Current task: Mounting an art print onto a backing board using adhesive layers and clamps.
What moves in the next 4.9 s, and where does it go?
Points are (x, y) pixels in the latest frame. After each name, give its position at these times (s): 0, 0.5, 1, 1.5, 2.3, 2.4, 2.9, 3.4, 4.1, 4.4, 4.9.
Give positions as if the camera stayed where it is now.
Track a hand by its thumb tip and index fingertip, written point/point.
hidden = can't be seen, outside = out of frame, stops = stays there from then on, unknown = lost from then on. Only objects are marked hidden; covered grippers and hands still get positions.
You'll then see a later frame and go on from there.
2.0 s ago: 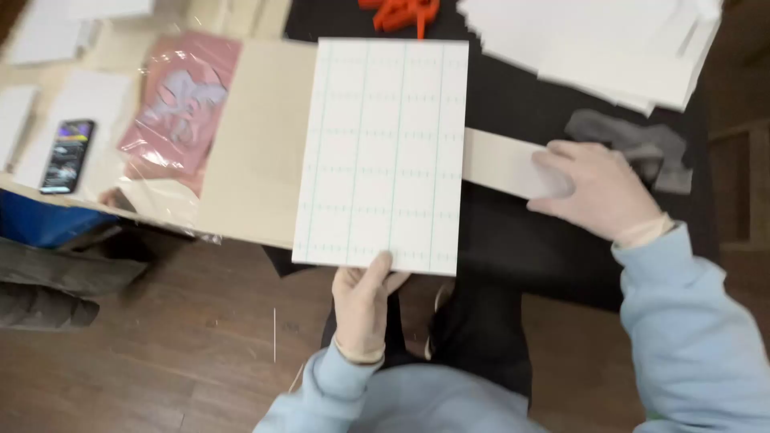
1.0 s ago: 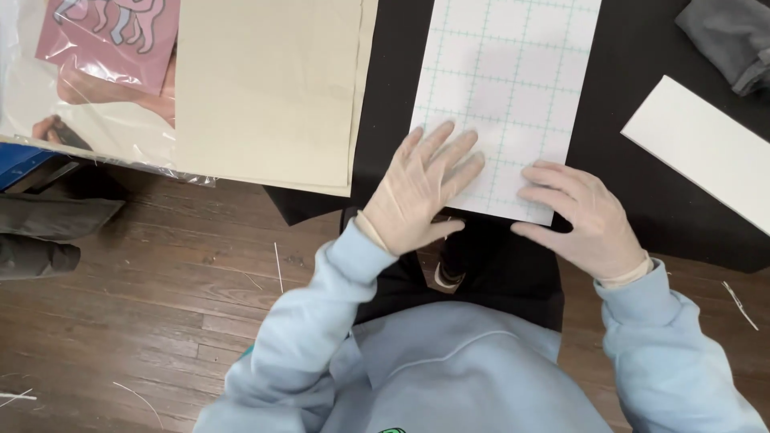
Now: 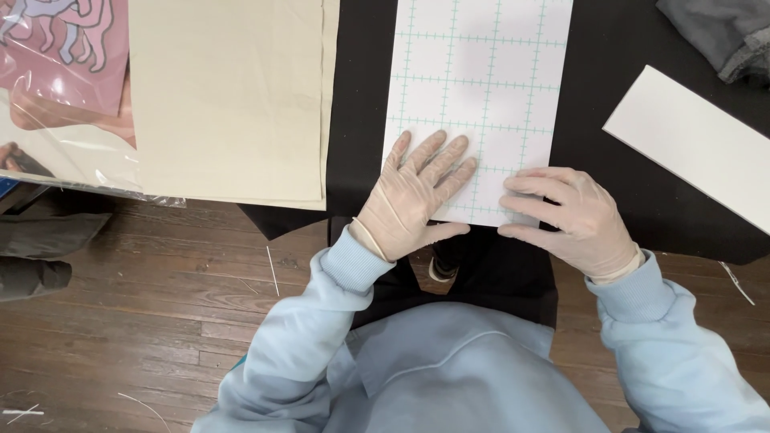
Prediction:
left hand: (465, 231)/(471, 158) (465, 222)/(469, 148) (467, 218)/(471, 137) (465, 226)/(469, 138) (459, 193)/(467, 137) (460, 193)/(469, 140) (489, 272)/(486, 209) (495, 262)/(482, 199) (481, 248)/(479, 190) (478, 246)/(475, 190) (475, 246)/(469, 189)
right hand: (503, 229)/(505, 201) (513, 223)/(509, 195) (516, 216)/(517, 202) (518, 212)/(521, 195) (520, 202)/(529, 193) (523, 202)/(532, 193) (524, 203)/(534, 193) (524, 206)/(534, 197) (492, 245)/(496, 200) (487, 244)/(491, 197) (482, 244)/(492, 193)

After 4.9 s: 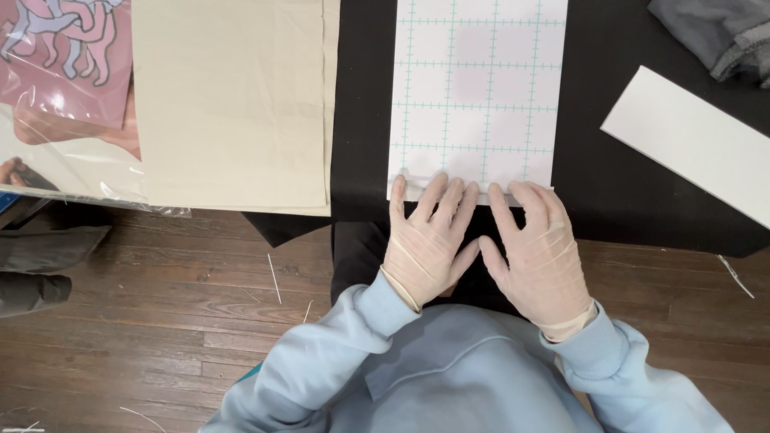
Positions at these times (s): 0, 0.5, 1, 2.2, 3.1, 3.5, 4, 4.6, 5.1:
left hand: (477, 242)/(470, 185) (476, 241)/(466, 185) (473, 244)/(463, 186) (466, 235)/(462, 185) (457, 176)/(459, 177) (456, 170)/(463, 177) (451, 167)/(460, 179) (465, 181)/(456, 171) (465, 185)/(449, 171)
right hand: (484, 239)/(494, 188) (483, 242)/(487, 192) (483, 236)/(488, 190) (520, 225)/(513, 199) (469, 222)/(453, 200) (441, 220)/(427, 196) (403, 219)/(392, 192) (544, 225)/(531, 209) (520, 216)/(508, 196)

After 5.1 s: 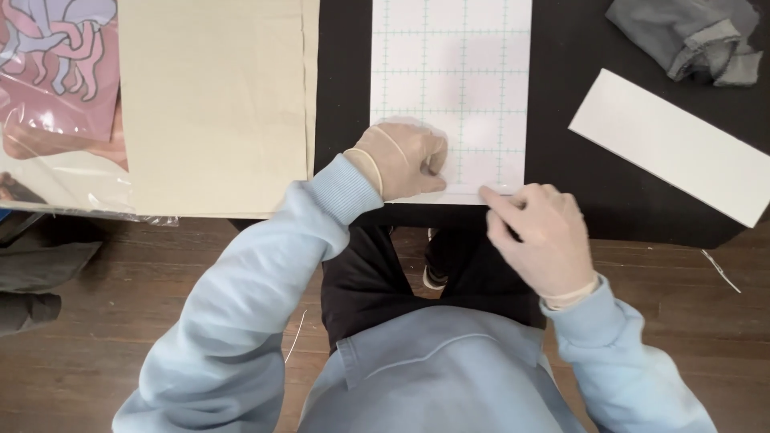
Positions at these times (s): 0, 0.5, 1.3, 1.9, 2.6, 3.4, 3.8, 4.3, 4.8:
white backing board with green grid liner: (450, 77) (450, 77) (459, 93) (460, 109) outside (475, 95) (458, 101) stops
narrow white board strip: (674, 147) (674, 147) (674, 147) (674, 147) (672, 165) (470, 199) (470, 196) (466, 187) (464, 187)
left hand: (441, 187)/(425, 173) (439, 185)/(423, 171) (475, 273)/(472, 236) (442, 276)/(426, 228) (615, 187)/(667, 93) (402, 248)/(370, 146) (396, 243)/(386, 168) (395, 227)/(384, 175) (392, 223)/(378, 176)
right hand: (493, 215)/(481, 195) (538, 216)/(524, 197) (499, 14)/outside outside outside (482, 204)/(485, 180) (540, 252)/(564, 206) (510, 225)/(516, 193) (513, 225)/(524, 195)

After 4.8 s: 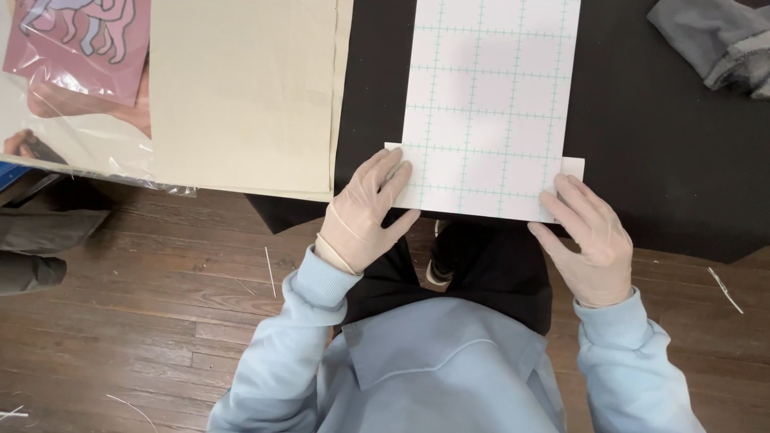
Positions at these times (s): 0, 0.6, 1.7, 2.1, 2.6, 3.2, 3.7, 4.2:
pink art print of intertwined figures: (79, 24) (79, 24) (79, 24) (79, 24) (79, 24) (79, 24) (79, 24) (119, 15)
left hand: (414, 212)/(406, 164) (413, 210)/(408, 165) (449, 161)/(449, 149) (445, 159)/(460, 147) (440, 159)/(459, 146) (383, 149)/(394, 130) (207, 256)/(200, 246) (268, 239)/(270, 239)
right hand: (534, 223)/(549, 193) (535, 223)/(548, 195) (533, 231)/(548, 201) (448, 257)/(465, 191) (426, 318)/(412, 293) (450, 292)/(430, 282) outside outside

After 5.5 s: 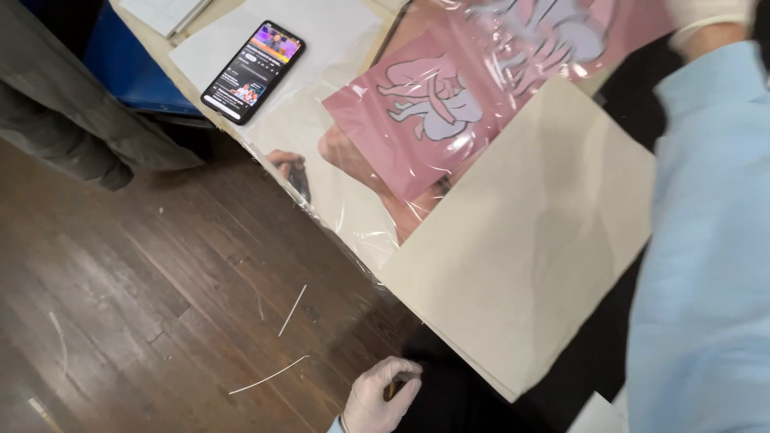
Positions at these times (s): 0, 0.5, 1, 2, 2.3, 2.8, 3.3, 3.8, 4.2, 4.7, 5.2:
pink art print of intertwined figures: (559, 14) (710, 181) outside outside (707, 429) (690, 419) (693, 418) (691, 421) (689, 416) (687, 415) (693, 421)
left hand: (416, 383)/(415, 370) (584, 336)/(583, 248) outside (645, 391)/(642, 346) outside outside outside outside outside outside outside

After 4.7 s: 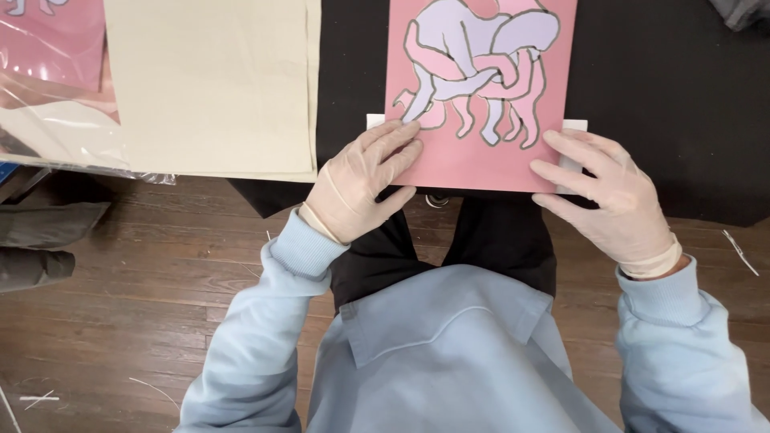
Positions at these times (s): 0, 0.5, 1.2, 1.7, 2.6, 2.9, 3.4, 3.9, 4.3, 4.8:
pink art print of intertwined figures: (479, 55) (477, 57) (476, 60) (481, 56) (480, 60) (478, 61) (479, 63) (480, 63) (478, 65) (478, 75)
left hand: (409, 191)/(420, 141) (398, 191)/(415, 143) (397, 195)/(414, 149) (399, 194)/(421, 144) (398, 194)/(417, 147) (397, 196)/(415, 150) (398, 197)/(415, 149) (398, 195)/(415, 148) (396, 196)/(413, 152) (395, 199)/(410, 154)

